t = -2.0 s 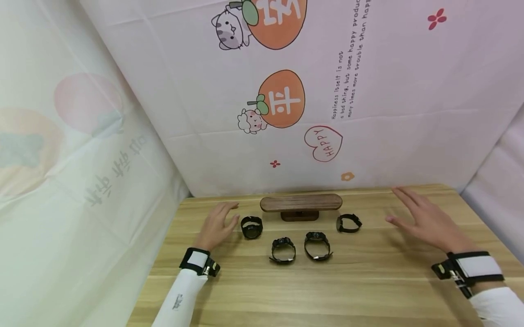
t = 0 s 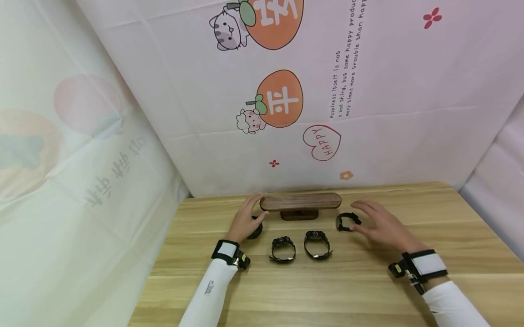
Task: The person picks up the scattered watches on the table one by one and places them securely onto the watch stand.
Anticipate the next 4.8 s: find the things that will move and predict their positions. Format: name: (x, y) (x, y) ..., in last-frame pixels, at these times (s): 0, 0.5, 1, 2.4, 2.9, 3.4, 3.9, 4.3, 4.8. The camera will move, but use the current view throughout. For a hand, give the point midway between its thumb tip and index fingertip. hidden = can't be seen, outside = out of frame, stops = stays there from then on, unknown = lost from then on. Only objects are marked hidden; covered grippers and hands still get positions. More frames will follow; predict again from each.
slim black watch with round face: (347, 222) (347, 222) (346, 223) (345, 222) (347, 218) (348, 216) (350, 214) stops
right hand: (357, 215) (350, 220) (345, 221) (343, 219) (346, 217) (349, 215) (353, 213) (354, 212) (354, 208)

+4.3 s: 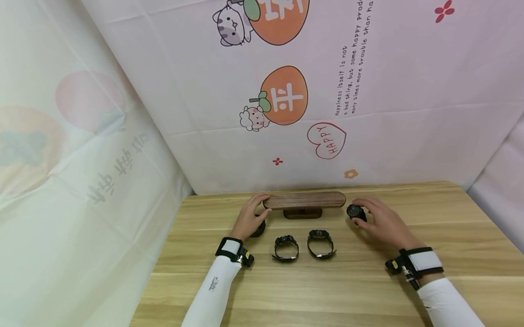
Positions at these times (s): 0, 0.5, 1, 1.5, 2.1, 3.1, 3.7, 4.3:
slim black watch with round face: (355, 213) (356, 209) (355, 207) (354, 204) (351, 201) (346, 199) (343, 199) (339, 198)
right hand: (359, 212) (359, 208) (359, 205) (358, 201) (355, 199) (350, 198) (347, 198) (343, 199)

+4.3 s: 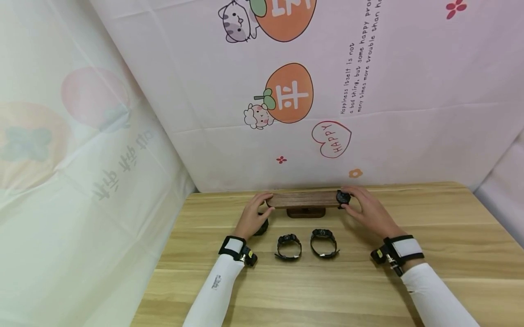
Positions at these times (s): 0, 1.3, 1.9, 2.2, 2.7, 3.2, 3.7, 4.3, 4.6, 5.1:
slim black watch with round face: (343, 198) (340, 198) (338, 198) (336, 199) (335, 198) (334, 198) (331, 198) (327, 198) (325, 198) (322, 198)
right hand: (347, 199) (345, 198) (342, 198) (340, 198) (339, 198) (339, 198) (335, 198) (331, 198) (330, 198) (327, 199)

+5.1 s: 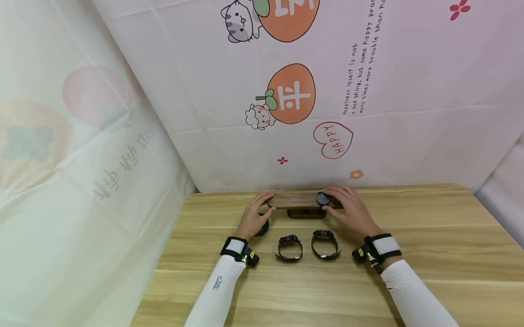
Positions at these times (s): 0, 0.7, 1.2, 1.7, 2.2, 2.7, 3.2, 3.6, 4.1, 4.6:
left hand: (279, 202) (280, 202) (279, 202) (279, 202) (279, 202) (280, 202) (289, 209) (301, 216) (316, 226) (322, 233)
right hand: (328, 200) (325, 200) (321, 200) (321, 200) (322, 200) (324, 200) (329, 204) (330, 210) (331, 223) (334, 230)

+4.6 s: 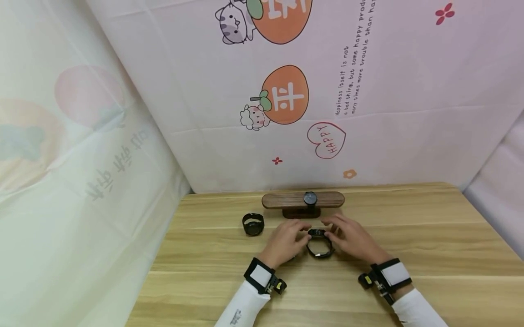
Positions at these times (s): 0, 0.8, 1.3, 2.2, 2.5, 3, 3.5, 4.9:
chunky black digital sports watch: (319, 241) (319, 241) (318, 240) (317, 231) (317, 231) stops

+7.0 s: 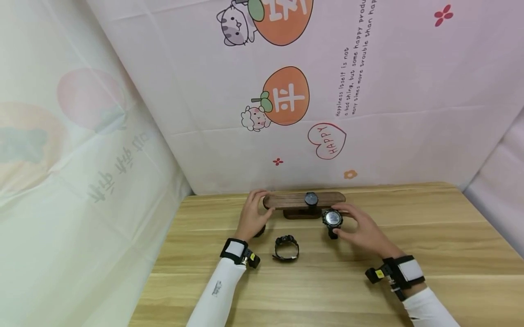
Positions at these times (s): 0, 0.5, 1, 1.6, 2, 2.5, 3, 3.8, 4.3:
chunky black digital sports watch: (332, 221) (349, 214) (356, 209) (355, 205) (353, 201) (348, 200) (343, 199) (339, 199) (335, 199)
right hand: (338, 219) (355, 213) (362, 208) (362, 204) (359, 201) (354, 199) (350, 198) (344, 198) (340, 198)

